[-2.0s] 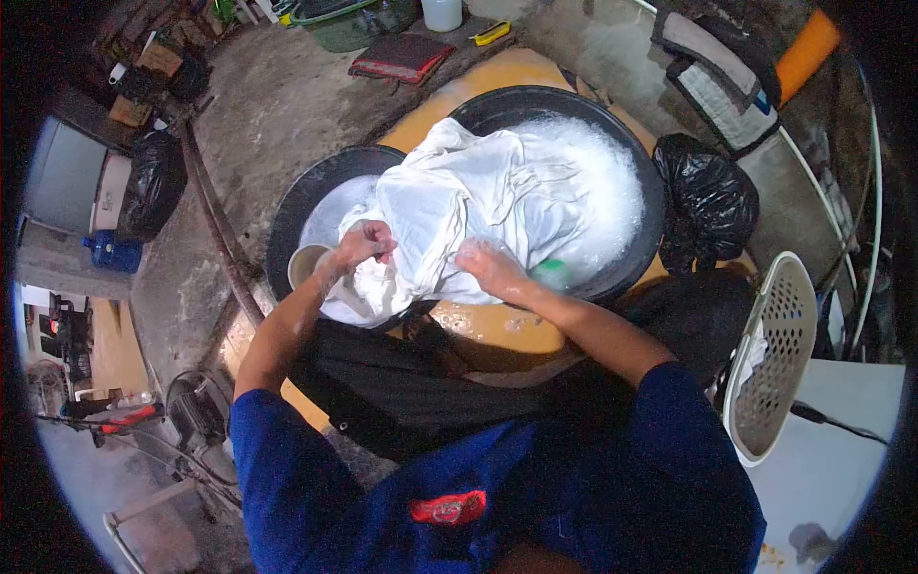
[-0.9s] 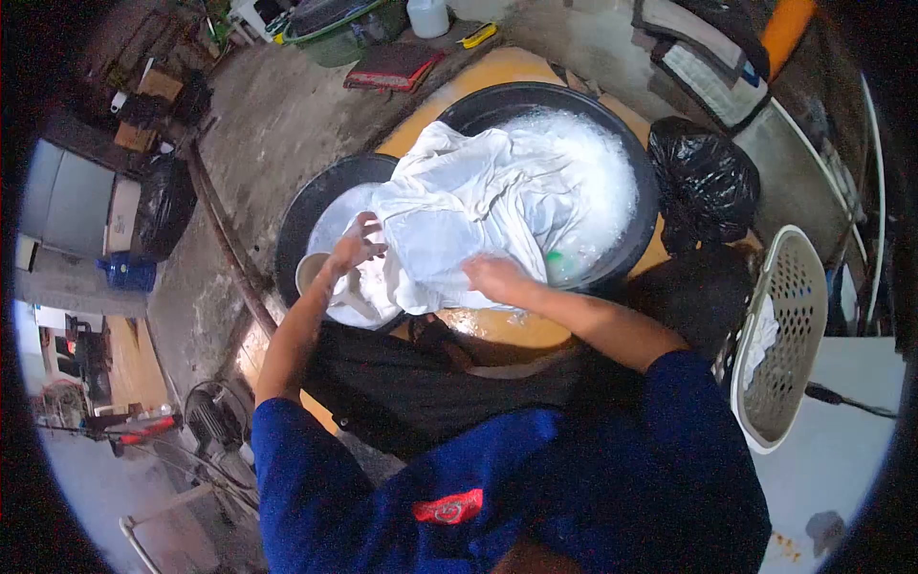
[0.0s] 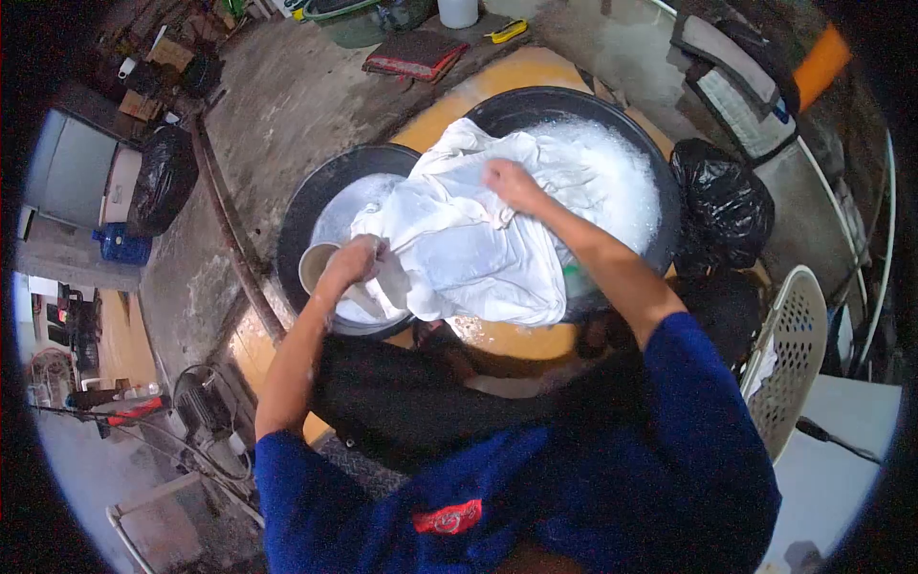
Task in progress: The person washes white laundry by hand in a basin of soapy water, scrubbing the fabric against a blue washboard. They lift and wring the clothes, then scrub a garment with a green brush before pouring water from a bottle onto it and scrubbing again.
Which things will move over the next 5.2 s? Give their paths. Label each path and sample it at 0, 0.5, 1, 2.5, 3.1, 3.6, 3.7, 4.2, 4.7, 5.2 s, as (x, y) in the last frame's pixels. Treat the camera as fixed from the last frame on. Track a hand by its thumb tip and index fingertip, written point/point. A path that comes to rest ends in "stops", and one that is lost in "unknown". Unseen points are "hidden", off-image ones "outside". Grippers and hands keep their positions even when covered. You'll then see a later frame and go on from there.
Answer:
white shirt: (462, 227) (459, 227) (490, 223) (512, 221) (509, 212) (507, 216) (506, 215) (500, 214) (505, 219) (502, 221)
left hand: (376, 261)/(378, 255) (371, 285)/(369, 272) (397, 212)/(384, 212) (487, 273)/(501, 255) (470, 261)/(483, 242) (457, 293)/(466, 278) (452, 302)/(460, 289) (451, 331)/(457, 317) (487, 315)/(494, 291) (555, 296)/(555, 288)
right hand: (483, 180)/(487, 179) (477, 147)/(480, 144) (577, 205)/(601, 204) (560, 162)/(564, 152) (546, 134)/(551, 128) (527, 151)/(530, 149) (530, 155)/(532, 152) (529, 122)/(533, 121) (582, 159)/(591, 153) (595, 187)/(604, 177)

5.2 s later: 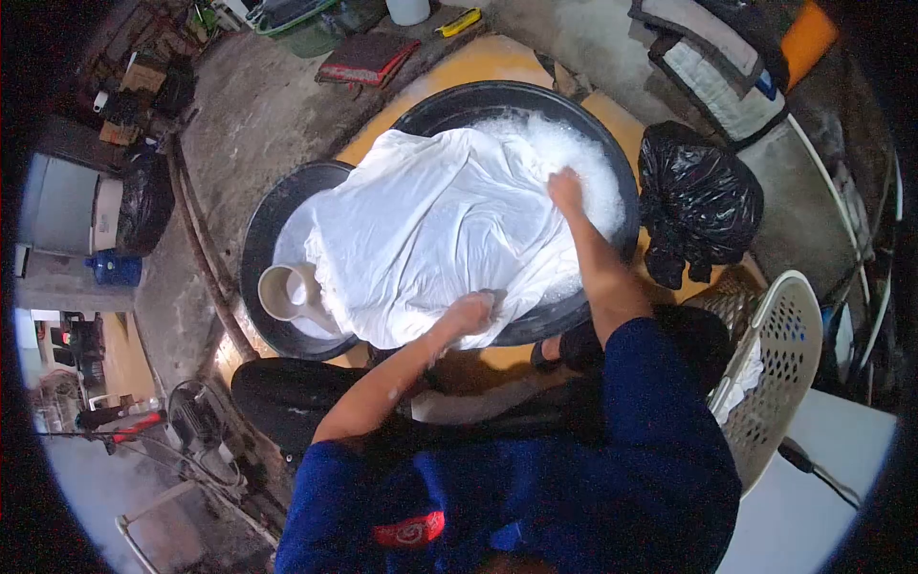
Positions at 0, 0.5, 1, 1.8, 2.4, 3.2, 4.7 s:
left hand: (493, 313)/(496, 302) (526, 305)/(530, 288) (540, 300)/(547, 288) (555, 307)/(548, 285) (339, 193)/(343, 195) (365, 168)/(353, 163) (300, 193)/(296, 205)
right hand: (545, 185)/(556, 174) (527, 162)/(523, 149) (534, 170)/(534, 161) (577, 211)/(580, 206) (379, 328)/(392, 320) (485, 315)/(496, 308) (693, 267)/(696, 260)

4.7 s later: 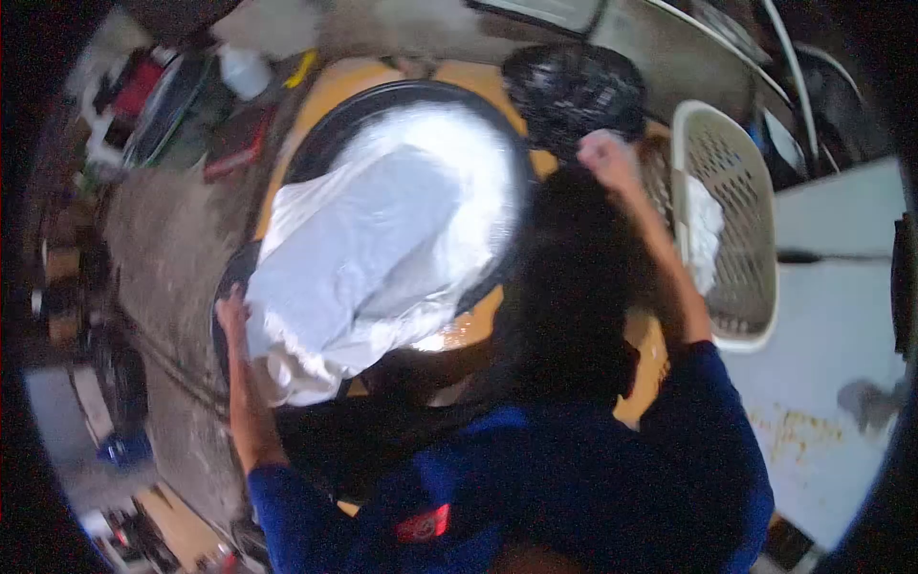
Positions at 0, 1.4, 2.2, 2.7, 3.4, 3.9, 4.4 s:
clear plastic bottle with blue label: hidden (460, 121) (378, 209) (428, 187) (523, 141) (477, 172) (470, 173)
left hand: (235, 283)/(237, 296) (447, 265)/(443, 260) (454, 262)/(452, 259) (453, 274)/(446, 263) stops
right hand: (586, 150)/(587, 143) (482, 136)/(472, 111) (395, 216)/(371, 188) (446, 196)/(422, 169) (539, 148)/(538, 130) (499, 190)/(485, 158) (488, 182)/(475, 153)

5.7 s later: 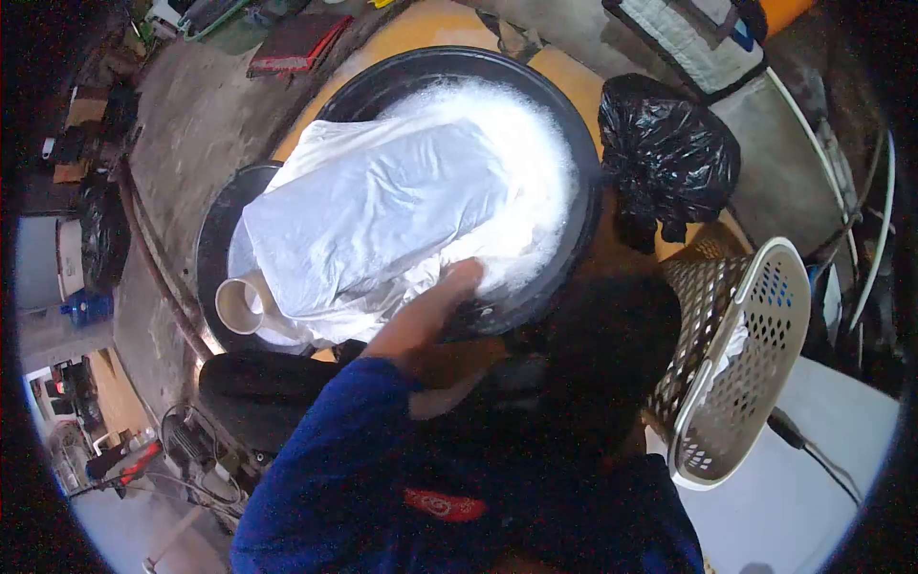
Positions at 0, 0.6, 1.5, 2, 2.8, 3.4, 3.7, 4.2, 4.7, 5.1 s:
white shirt: (380, 222) (380, 222) (359, 232) stops
green scrub brush: hidden (398, 184) (351, 195) (310, 239) (295, 237) (449, 144) (314, 188) (471, 166) (418, 173) (405, 167)
left hand: (470, 285)/(468, 279) (434, 240)/(369, 179) (258, 238)/(276, 255) (264, 239)/(280, 258) (266, 245)/(281, 259) (264, 236)/(279, 253) stops
right hand: (636, 367)/(645, 361) (498, 208)/(495, 172) (347, 212)/(344, 188) (344, 232)/(347, 211) (297, 252)/(300, 226) (438, 139)/(450, 131) (329, 189)/(332, 173) (457, 169)/(465, 168) (404, 182)/(415, 172) (393, 179)/(403, 168)

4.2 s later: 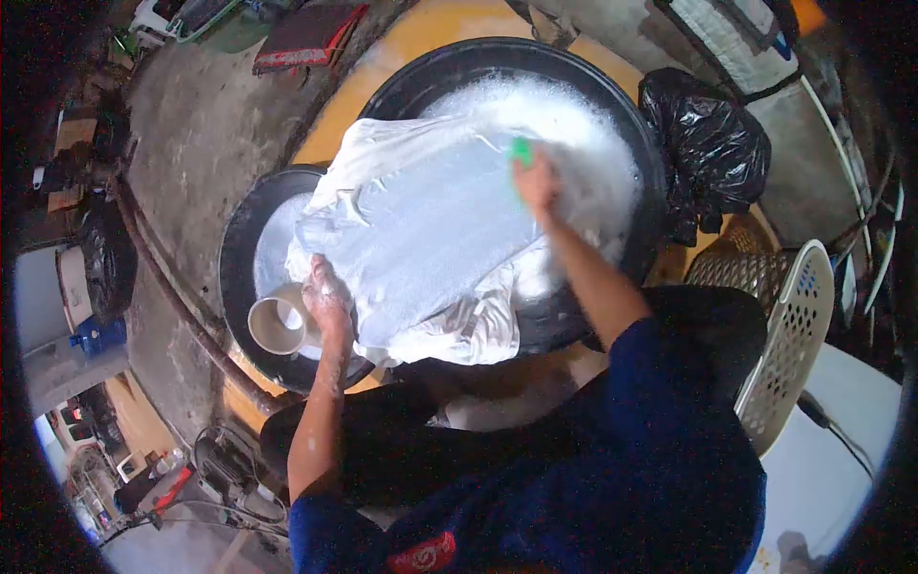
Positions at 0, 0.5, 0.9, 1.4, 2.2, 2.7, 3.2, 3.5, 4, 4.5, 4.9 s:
green scrub brush: (522, 164) (482, 176) (469, 170) (324, 231) (330, 242) (377, 192) (519, 174) (406, 217) (530, 193) (450, 196) (427, 181)
right hand: (508, 166)/(515, 165) (468, 186)/(478, 175) (457, 183)/(466, 171) (347, 233)/(350, 211) (357, 238)/(360, 219) (383, 201)/(393, 182) (470, 178)/(479, 164) (409, 224)/(411, 204) (498, 200)/(504, 188) (446, 211)/(453, 204) (427, 195)/(435, 183)

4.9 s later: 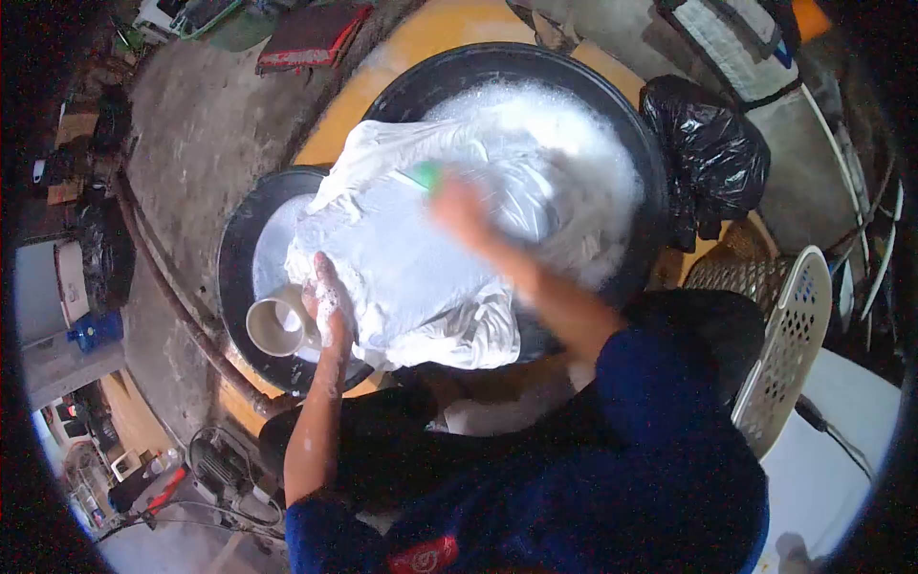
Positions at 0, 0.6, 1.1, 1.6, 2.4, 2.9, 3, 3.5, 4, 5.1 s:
green scrub brush: (429, 184) (443, 165) (501, 159) (372, 247) (364, 275) (388, 220) (511, 157) (543, 156) (309, 251) (516, 139)
left hand: (320, 257)/(335, 263) (315, 280)/(321, 264) (320, 258)/(335, 266) (319, 257)/(333, 262) (325, 265)/(337, 271) (318, 258)/(335, 263) (319, 259)/(331, 259) (319, 256)/(335, 273) (315, 283)/(325, 264) (318, 264)/(328, 259)
right hand: (429, 198)/(437, 186) (441, 181)/(442, 170) (489, 165)/(494, 159) (402, 240)/(409, 224) (378, 300)/(385, 285) (394, 234)/(404, 218) (501, 157)/(513, 153) (535, 147)/(546, 137) (358, 221)/(364, 194) (475, 153)/(478, 146)

